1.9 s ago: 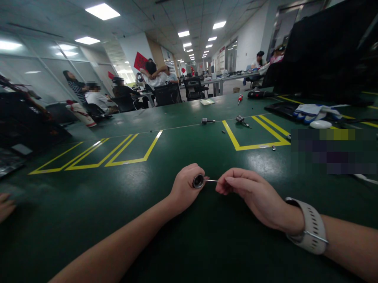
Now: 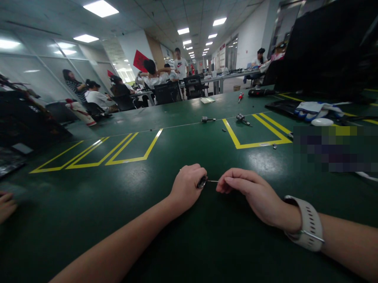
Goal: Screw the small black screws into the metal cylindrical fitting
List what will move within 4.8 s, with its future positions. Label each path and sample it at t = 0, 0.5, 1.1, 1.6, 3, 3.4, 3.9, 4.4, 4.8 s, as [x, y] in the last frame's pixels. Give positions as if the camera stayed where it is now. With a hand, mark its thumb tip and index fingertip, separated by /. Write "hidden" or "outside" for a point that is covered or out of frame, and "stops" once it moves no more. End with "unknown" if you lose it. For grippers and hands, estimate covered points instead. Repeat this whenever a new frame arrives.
metal cylindrical fitting: [202, 182] [200, 181] [198, 177] [199, 173] [201, 182] [199, 179] stops
left hand: [202, 179]/[204, 183] [203, 178]/[203, 181] [204, 175]/[201, 179] [203, 177]/[204, 172] [206, 178]/[204, 184] stops
right hand: [225, 179]/[220, 187] [229, 173]/[224, 180] [233, 174]/[232, 183] [229, 176]/[225, 184] [227, 177]/[222, 186] [227, 175]/[222, 180] [227, 170]/[222, 177] [225, 175]/[220, 182] [226, 172]/[221, 180]

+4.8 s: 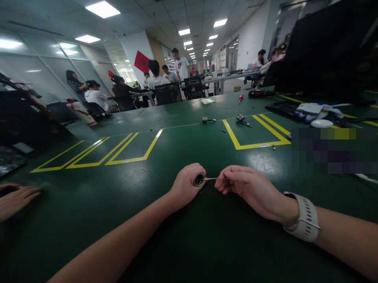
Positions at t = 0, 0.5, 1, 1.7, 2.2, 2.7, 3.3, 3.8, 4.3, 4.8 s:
purple-handled screwdriver: [227, 178] [228, 178] [227, 175] [230, 179] [232, 181] [231, 182] [230, 183] [228, 186] [227, 188] [231, 185]
left hand: [205, 179]/[202, 184] [204, 177]/[201, 181] [202, 176]/[200, 178] [198, 177]/[201, 180] [198, 177]/[201, 180] [198, 177]/[202, 175] [204, 175]/[202, 176] [206, 177]/[203, 180] [210, 181]/[204, 181] [202, 180]/[205, 184]
right hand: [225, 173]/[220, 180] [228, 171]/[223, 179] [229, 172]/[226, 180] [227, 175]/[223, 185] [227, 179]/[224, 189] [227, 177]/[226, 189] [226, 181]/[221, 190] [221, 185]/[217, 194] [221, 191]/[216, 198] [224, 182]/[221, 193]

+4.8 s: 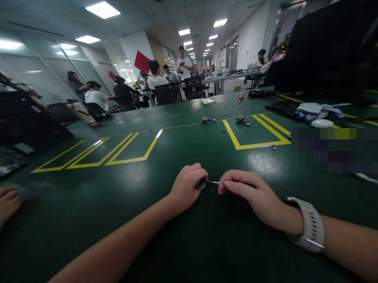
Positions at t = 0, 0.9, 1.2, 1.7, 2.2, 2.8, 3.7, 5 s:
metal cylindrical fitting: [201, 183] [201, 182] [199, 181] [186, 166] [189, 186] [185, 202] [150, 179] [186, 184]
purple-handled screwdriver: [230, 185] [228, 178] [228, 179] [229, 170] [221, 179] [199, 188] [182, 251] [233, 186]
left hand: [202, 180]/[205, 185] [200, 179]/[204, 183] [200, 178]/[202, 182] [196, 166]/[191, 165] [198, 187]/[194, 181] [192, 210]/[194, 200] [162, 180]/[162, 179] [191, 189]/[190, 174]
right hand: [223, 183]/[220, 193] [227, 172]/[223, 181] [228, 172]/[226, 182] [227, 171]/[224, 172] [215, 187]/[208, 179] [193, 197]/[191, 192] outside/[172, 260] [224, 180]/[226, 193]

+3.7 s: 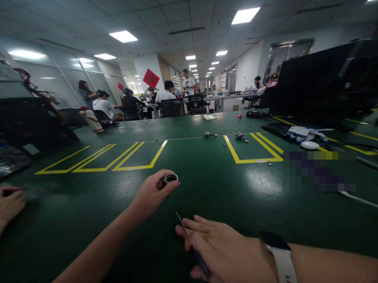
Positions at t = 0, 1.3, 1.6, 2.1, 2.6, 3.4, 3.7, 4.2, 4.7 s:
metal cylindrical fitting: [168, 181] [198, 187] [198, 189] [198, 190] [201, 196] [199, 201] [199, 202] [199, 200] [201, 199]
purple-handled screwdriver: [193, 245] [236, 190] [234, 191] [231, 190] [231, 210] [225, 227] [225, 228] [236, 192] [232, 192]
left hand: [178, 182]/[176, 183] [202, 191]/[200, 179] [203, 193]/[201, 181] [202, 195]/[201, 182] [205, 199]/[203, 186] [204, 200]/[204, 190] [204, 201]/[204, 191] [202, 198]/[203, 189] [202, 199]/[202, 188]
right hand: [193, 280]/[184, 253] [229, 185]/[230, 197] [227, 187]/[230, 199] [227, 182]/[227, 193] [225, 215]/[216, 211] [218, 228]/[212, 228] [217, 226]/[212, 226] [231, 186]/[232, 199] [224, 189]/[229, 202]

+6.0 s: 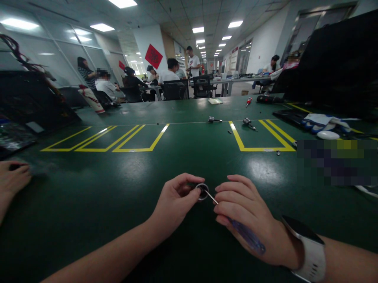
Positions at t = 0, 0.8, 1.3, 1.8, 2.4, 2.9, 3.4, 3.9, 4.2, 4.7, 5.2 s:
metal cylindrical fitting: [201, 191] [199, 184] stops
purple-handled screwdriver: [232, 220] [241, 184] [234, 184] [238, 188] [232, 210] [236, 192] [234, 193] [231, 199] [234, 199] [234, 196] [233, 185]
left hand: [205, 191]/[205, 183] [201, 187]/[201, 173] [200, 185]/[201, 173] [198, 183]/[199, 171] [202, 187]/[198, 178] stops
right hand: [219, 217]/[214, 216] [233, 179]/[231, 190] [225, 181]/[226, 192] [234, 190]/[225, 192] [223, 212]/[213, 209] [226, 191]/[217, 198] [225, 194]/[216, 197] [223, 203]/[214, 198] [223, 200]/[217, 204] [225, 197]/[215, 197] [225, 183]/[216, 187]

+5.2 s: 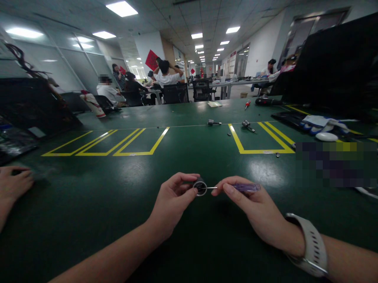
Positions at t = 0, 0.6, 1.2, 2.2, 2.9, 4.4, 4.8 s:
purple-handled screwdriver: [233, 188] [232, 185] [231, 207] [228, 220] [228, 222] [225, 226] [227, 228]
right hand: [224, 186]/[215, 190] [225, 182]/[217, 185] [221, 209]/[211, 201] [220, 221]/[209, 215] [219, 220]/[208, 215] [217, 224]/[210, 224] [218, 225]/[208, 220]

